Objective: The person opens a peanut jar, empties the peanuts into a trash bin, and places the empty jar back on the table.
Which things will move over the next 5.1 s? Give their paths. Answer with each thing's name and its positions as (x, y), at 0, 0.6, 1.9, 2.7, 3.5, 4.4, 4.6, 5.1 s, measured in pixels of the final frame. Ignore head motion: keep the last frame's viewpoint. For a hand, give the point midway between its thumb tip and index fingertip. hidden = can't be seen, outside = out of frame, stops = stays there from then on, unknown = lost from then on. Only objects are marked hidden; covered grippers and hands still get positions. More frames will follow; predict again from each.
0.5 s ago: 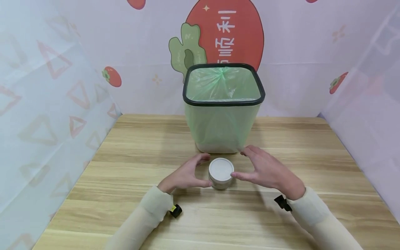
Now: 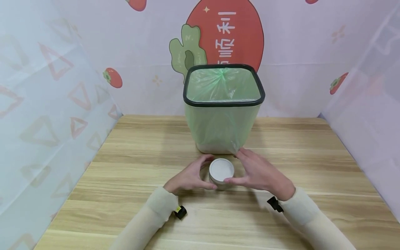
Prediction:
round white jar lid: (221, 170) (221, 170) (218, 168) (218, 157) (218, 146) stops
left hand: (212, 172) (218, 174) (221, 173) (221, 165) (221, 152) stops
right hand: (223, 163) (219, 172) (214, 171) (212, 161) (217, 151) stops

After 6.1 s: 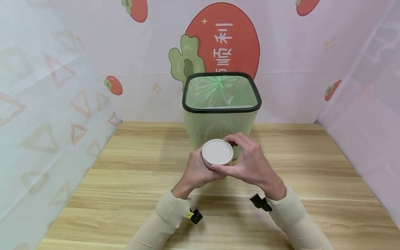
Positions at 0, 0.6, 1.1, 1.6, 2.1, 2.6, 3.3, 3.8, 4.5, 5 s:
left hand: (221, 159) (221, 160) (222, 160) (222, 161) (225, 163) (227, 167) (227, 165) (223, 161) stops

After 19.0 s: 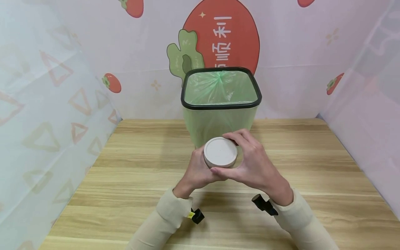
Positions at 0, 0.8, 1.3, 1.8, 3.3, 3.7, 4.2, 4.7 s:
clear peanut jar: hidden (210, 168) (210, 168) (210, 168) (212, 157) (208, 156) (205, 155) (203, 155)
round white jar lid: (221, 151) (221, 151) (222, 151) (222, 151) (242, 148) (251, 149) (257, 152) (261, 153)
left hand: (223, 159) (224, 159) (224, 159) (224, 159) (220, 160) (216, 159) (212, 158) (210, 158)
right hand: (214, 156) (215, 155) (215, 155) (216, 155) (237, 152) (245, 153) (250, 154) (255, 155)

